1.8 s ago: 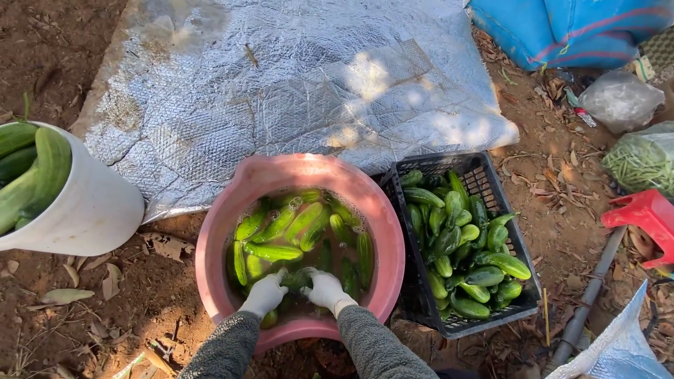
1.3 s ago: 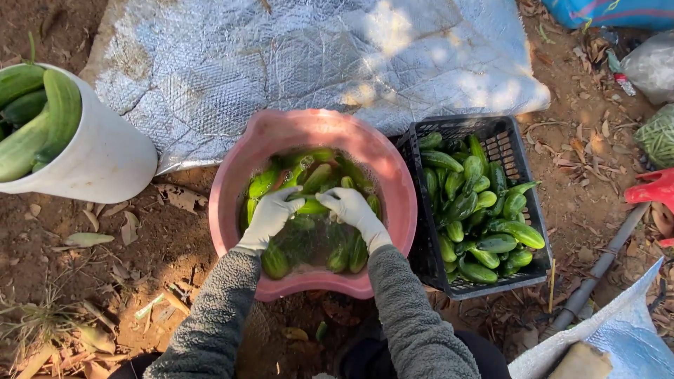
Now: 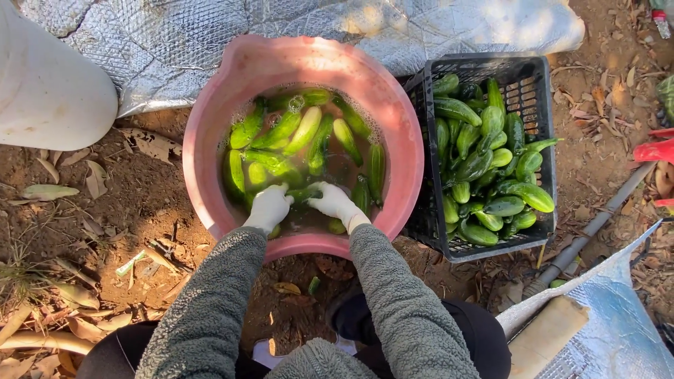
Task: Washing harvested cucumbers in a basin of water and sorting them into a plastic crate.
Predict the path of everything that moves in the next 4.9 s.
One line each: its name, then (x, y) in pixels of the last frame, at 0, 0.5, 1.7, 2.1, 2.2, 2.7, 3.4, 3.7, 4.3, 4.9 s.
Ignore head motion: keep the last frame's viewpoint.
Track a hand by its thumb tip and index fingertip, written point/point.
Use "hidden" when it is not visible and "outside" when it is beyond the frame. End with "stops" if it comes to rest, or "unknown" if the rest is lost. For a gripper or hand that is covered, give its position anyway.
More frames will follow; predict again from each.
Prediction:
short dark green cucumber: (303, 194) (325, 166) (304, 187) (301, 192) (303, 191) (331, 128) (304, 173) (302, 187) (290, 172) (289, 181)
left hand: (291, 196)/(286, 188) (302, 163)/(300, 146) (298, 199)/(290, 179) (297, 205)/(285, 190) (302, 199)/(289, 189) (301, 116)/(303, 106) (298, 151)/(302, 152) (294, 188)/(300, 177) (284, 155)/(276, 166) (290, 166)/(278, 179)
right hand: (307, 199)/(310, 187) (339, 149)/(337, 145) (313, 193)/(310, 175) (311, 197)/(307, 187) (314, 193)/(309, 182) (366, 109)/(350, 104) (301, 196)/(313, 169) (304, 191)/(322, 176) (305, 165)/(305, 164) (303, 167)/(303, 162)

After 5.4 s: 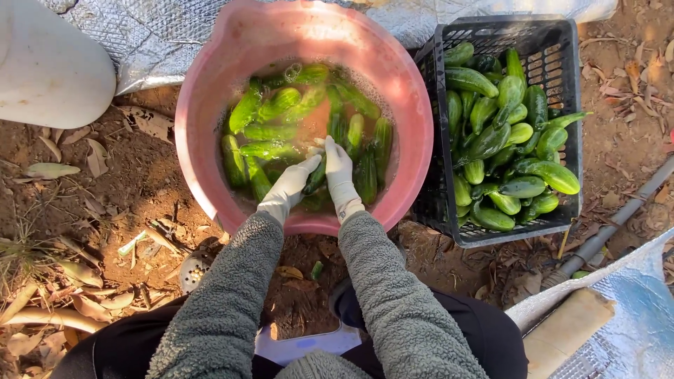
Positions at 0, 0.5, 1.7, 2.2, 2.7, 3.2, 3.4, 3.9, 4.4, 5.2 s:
short dark green cucumber: (315, 175) (302, 165) (294, 173) (307, 166) (303, 164) (286, 173) (306, 170) (301, 160) (288, 172) (306, 151)
left hand: (320, 172)/(313, 148) (283, 181)/(284, 156) (296, 148)/(286, 153) (300, 159)/(303, 149) (311, 161)/(300, 151) (301, 161)/(295, 159) (310, 165)/(313, 159) (296, 154)/(299, 158) (289, 147)/(291, 157) (292, 144)/(293, 139)
right hand: (325, 136)/(327, 139) (309, 161)/(326, 149) (296, 116)/(300, 120) (303, 141)/(320, 132) (333, 138)/(322, 135) (285, 158)/(289, 140) (302, 143)/(329, 129) (338, 143)/(328, 137) (288, 161)/(284, 141) (316, 129)/(320, 127)

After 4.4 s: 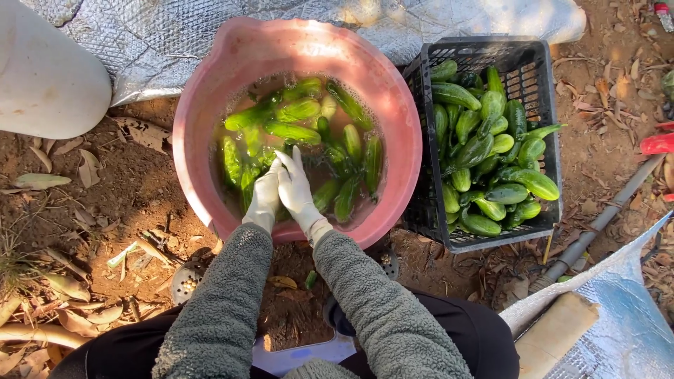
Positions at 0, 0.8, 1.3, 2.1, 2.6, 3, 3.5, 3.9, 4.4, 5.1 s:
short dark green cucumber: (280, 181) (298, 160) (303, 178) (463, 95) hidden hidden hidden hidden hidden hidden
striped green cucumber: hidden hidden hidden hidden hidden hidden (331, 147) (325, 137) (314, 159) (306, 162)
left hand: (281, 156)/(283, 167) (285, 153)/(285, 149) (291, 173)/(286, 169) (302, 192)/(289, 186) (319, 205)/(303, 191) (300, 196)/(302, 188) (293, 158)/(287, 156) (305, 144)/(300, 143) (307, 147)/(298, 155) (309, 178)/(303, 174)
right hand: (281, 170)/(276, 151) (308, 139)/(312, 138) (308, 168)/(313, 174) (474, 117)/(459, 124) (539, 107)/(524, 116) (384, 110)/(387, 103) (329, 137)/(351, 124) (320, 119)/(336, 116) (312, 142)/(318, 152) (292, 163)/(313, 150)

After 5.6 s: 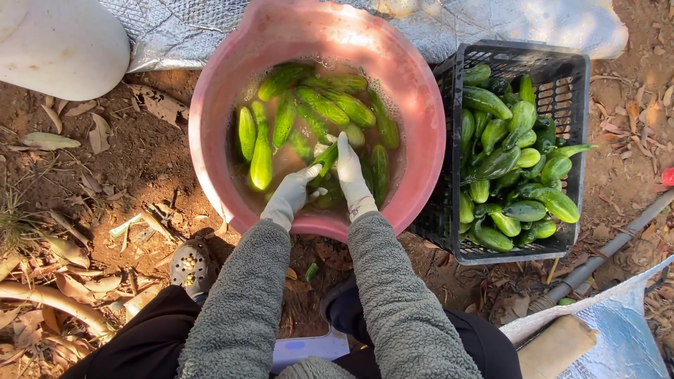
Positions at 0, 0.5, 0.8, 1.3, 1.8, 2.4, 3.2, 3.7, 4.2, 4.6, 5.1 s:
striped green cucumber: (322, 165) (319, 164) (329, 160) (313, 166) (320, 153) (315, 144) (311, 174) (345, 115) (326, 116) (341, 129) (343, 121)
left hand: (322, 164)/(320, 167) (311, 182)/(303, 171) (326, 173)/(324, 168) (298, 160)/(286, 156) (315, 145)/(311, 138) (308, 127)/(311, 123) (307, 179)/(298, 169) (344, 146)/(337, 97) (339, 148)/(316, 133) (325, 100)/(321, 102) (314, 115)/(317, 105)
right hand: (344, 134)/(335, 138) (311, 161)/(339, 146) (323, 138)/(334, 137) (327, 154)/(329, 154) (326, 141)/(336, 141) (316, 163)/(329, 130) (324, 183)/(327, 174) (343, 144)/(370, 123) (344, 124)/(322, 82) (342, 148)/(352, 136) (336, 148)/(346, 124)

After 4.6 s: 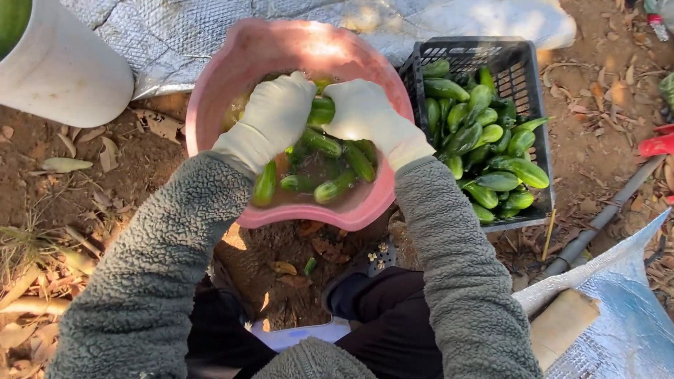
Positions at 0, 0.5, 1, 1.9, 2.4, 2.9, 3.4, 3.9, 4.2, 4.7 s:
striped green cucumber: (319, 109) (319, 100) (307, 132) (301, 166) (310, 109) (311, 116) (311, 119) (301, 162) (302, 170) (296, 144)
left hand: (303, 86)/(300, 88) (296, 101)/(298, 92) (313, 134)/(295, 125) (302, 172)/(290, 168) (313, 101)/(308, 100) (301, 91)/(308, 97) (302, 100)/(306, 97) (294, 163)/(291, 155) (295, 179)/(288, 168) (297, 152)/(290, 154)
right hand: (322, 126)/(330, 115) (314, 119)/(321, 99) (314, 145)/(319, 123) (308, 174)/(307, 156) (302, 121)/(319, 109) (316, 110)/(321, 107) (312, 116)/(319, 107) (300, 170)/(307, 153) (303, 179)/(311, 170) (324, 123)/(318, 129)

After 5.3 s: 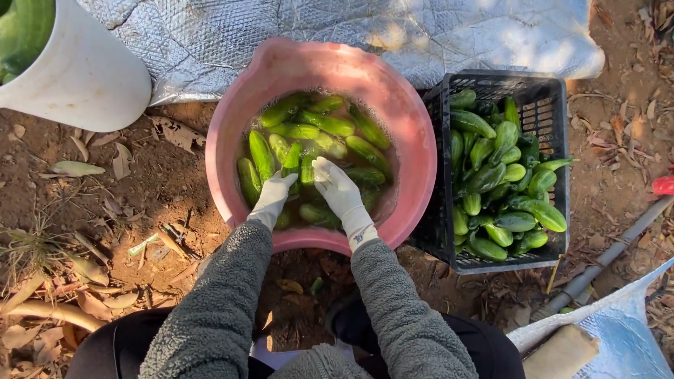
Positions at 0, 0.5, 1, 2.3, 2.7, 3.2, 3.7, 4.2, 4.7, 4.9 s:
striped green cucumber: (292, 162) (305, 167) (341, 184) (352, 142) (348, 168) (313, 190) (324, 188) (335, 166) (342, 165) (328, 172)
left hand: (300, 175)/(284, 171) (309, 176)/(298, 171) (337, 184)/(333, 172) (346, 128)/(342, 121) (343, 184)/(334, 150) (309, 202)/(299, 174) (329, 193)/(315, 181) (326, 165)/(330, 148) (337, 161)/(324, 145) (319, 156)/(317, 153)
right hand: (330, 164)/(324, 159) (351, 176)/(346, 171) (341, 156)/(353, 150) (379, 138)/(369, 128) (352, 175)/(350, 156) (316, 203)/(322, 186) (322, 205)/(328, 180) (337, 179)/(342, 148) (350, 169)/(356, 144) (329, 189)/(338, 159)

